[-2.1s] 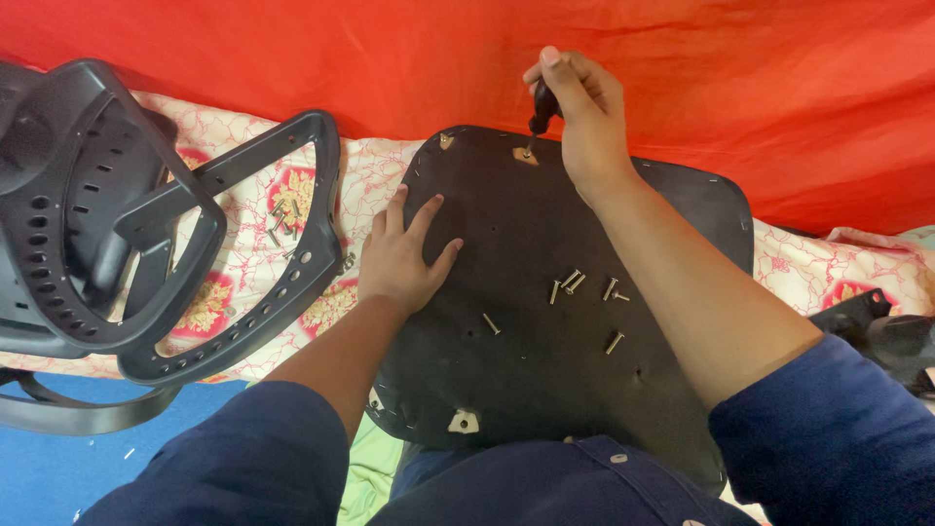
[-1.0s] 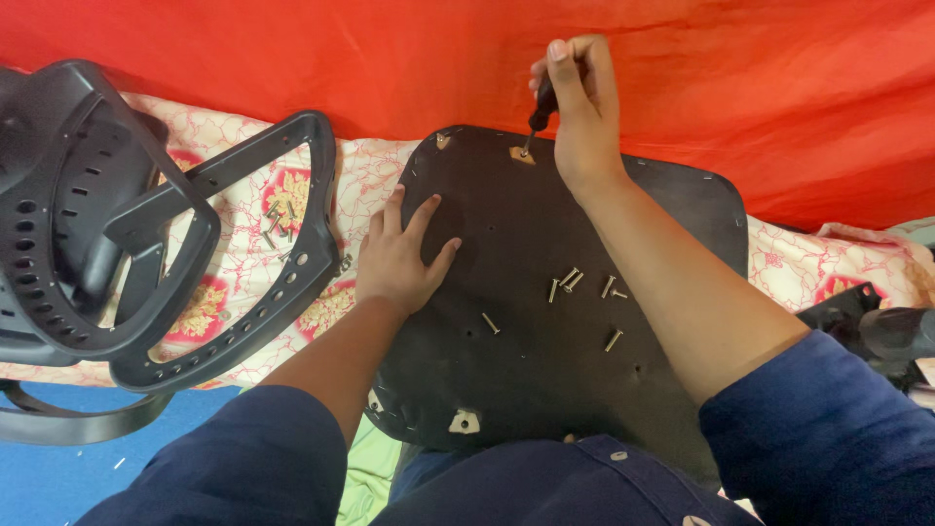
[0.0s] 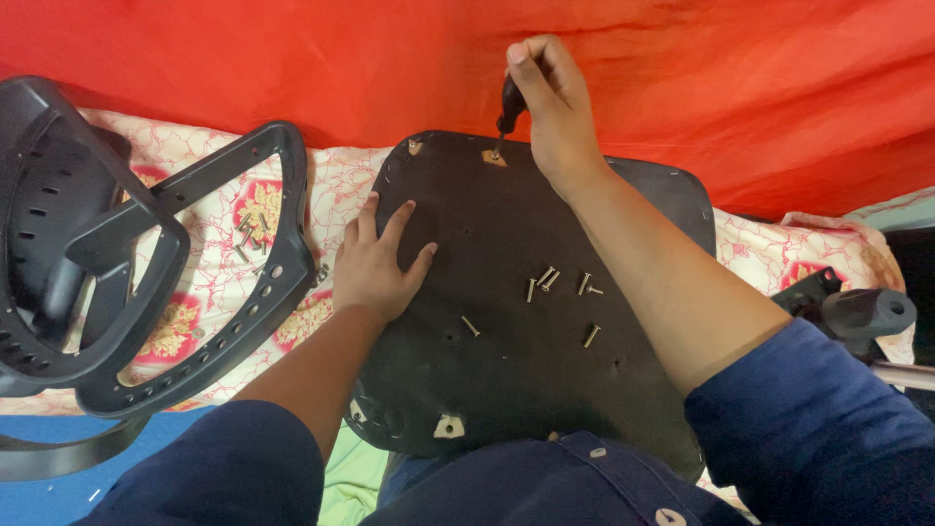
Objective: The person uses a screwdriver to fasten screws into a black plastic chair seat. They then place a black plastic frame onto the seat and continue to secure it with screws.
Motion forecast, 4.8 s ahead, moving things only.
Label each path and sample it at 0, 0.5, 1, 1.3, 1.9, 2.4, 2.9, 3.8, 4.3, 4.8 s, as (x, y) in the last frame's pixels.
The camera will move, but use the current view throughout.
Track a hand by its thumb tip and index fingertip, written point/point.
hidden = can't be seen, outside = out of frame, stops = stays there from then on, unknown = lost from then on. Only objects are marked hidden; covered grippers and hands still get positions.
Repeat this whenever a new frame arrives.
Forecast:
right hand: (520, 53)/(519, 77) (540, 42)/(527, 63) (521, 51)/(505, 79) (499, 64)/(489, 75) (562, 43)/(531, 81) (517, 87)/(533, 101) (508, 103)/(545, 99) (507, 114)/(531, 88) (512, 118)/(538, 93) (521, 106)/(554, 89)

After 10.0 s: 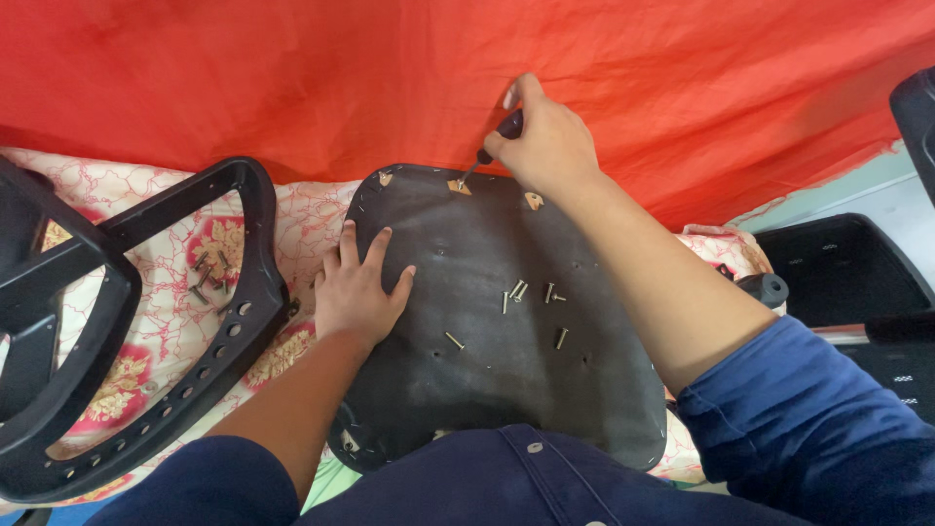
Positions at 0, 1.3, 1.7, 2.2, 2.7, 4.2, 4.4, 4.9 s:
right hand: (493, 146)/(514, 109) (489, 129)/(512, 107) (481, 120)/(507, 120) (489, 135)/(508, 113) (489, 133)/(496, 99) (478, 120)/(509, 116) (489, 141)/(513, 103) (483, 143)/(502, 108)

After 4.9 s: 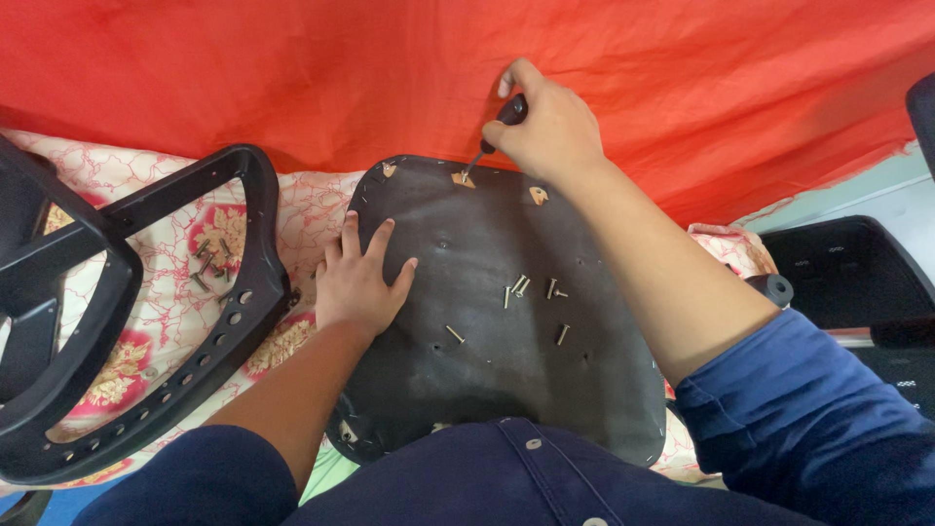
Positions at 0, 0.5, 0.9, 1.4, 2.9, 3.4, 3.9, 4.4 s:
black-handled screwdriver: (494, 136) (493, 132) (496, 135) (499, 139) (597, 220) (599, 227) (620, 239) (619, 238)
left hand: (412, 265)/(386, 219) (412, 267)/(387, 219) (412, 265)/(388, 219) (412, 265)/(388, 218) (415, 268)/(390, 224) (438, 209)/(419, 216) (476, 197)/(478, 173) (485, 192)/(473, 184)
right hand: (492, 134)/(513, 98) (491, 136)/(513, 96) (497, 131)/(517, 103) (496, 124)/(522, 107) (605, 211)/(625, 197) (607, 217)/(625, 203) (631, 230)/(656, 219) (631, 231)/(656, 221)

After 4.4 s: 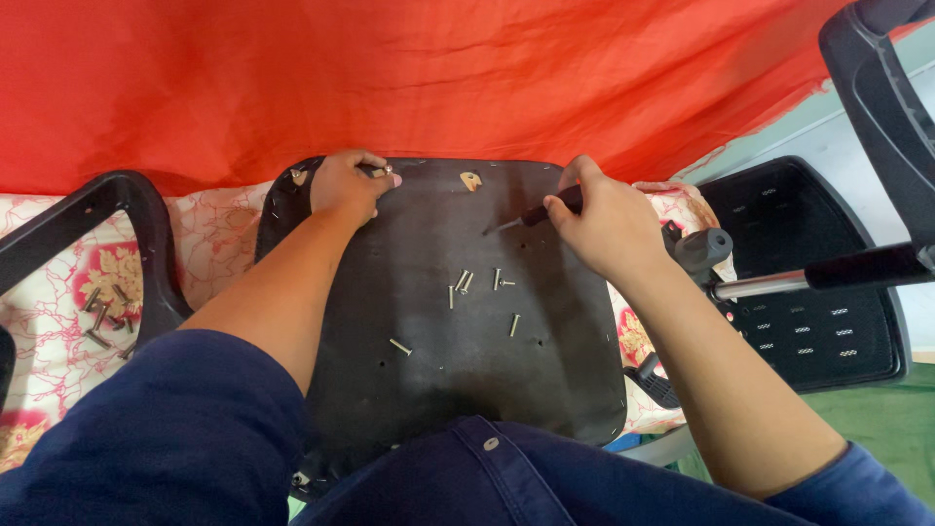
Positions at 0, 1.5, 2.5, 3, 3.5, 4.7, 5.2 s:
right hand: (549, 205)/(573, 192) (533, 203)/(556, 189) (533, 205)/(558, 192) (532, 204)/(556, 191) (529, 205)/(554, 194) (537, 207)/(561, 191) (535, 209)/(560, 193)

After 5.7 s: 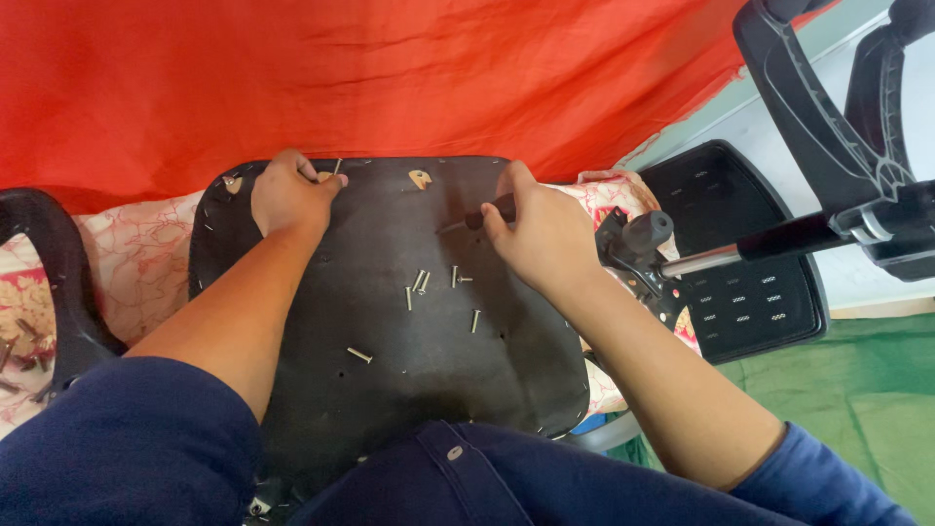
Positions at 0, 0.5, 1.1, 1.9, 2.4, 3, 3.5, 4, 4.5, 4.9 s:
black-handled screwdriver: (481, 218) (478, 218) (480, 218) (468, 225) (458, 228) (447, 236) (446, 240) (446, 243) (450, 250) (459, 249)
silver screw: (337, 167) (330, 171) (340, 170) (381, 233) (425, 297) stops
silver screw: (359, 355) (359, 355) (359, 355) (359, 355) hidden hidden hidden (365, 353) (390, 287) (360, 296)
left hand: (344, 181)/(310, 185) (336, 183)/(320, 167) (333, 175)/(328, 178) (375, 234)/(372, 236) (403, 300)/(397, 264) (330, 344)/(289, 302) (336, 335)/(324, 358) (370, 363)/(358, 351) (382, 292)/(381, 278) (286, 292)/(255, 253)
right hand: (486, 213)/(510, 196) (483, 211)/(508, 194) (484, 215)/(509, 197) (468, 224)/(490, 207) (457, 226)/(477, 209) (447, 229)/(465, 206) (451, 239)/(471, 218) (446, 246)/(469, 227) (456, 261)/(477, 238) (467, 256)/(489, 235)

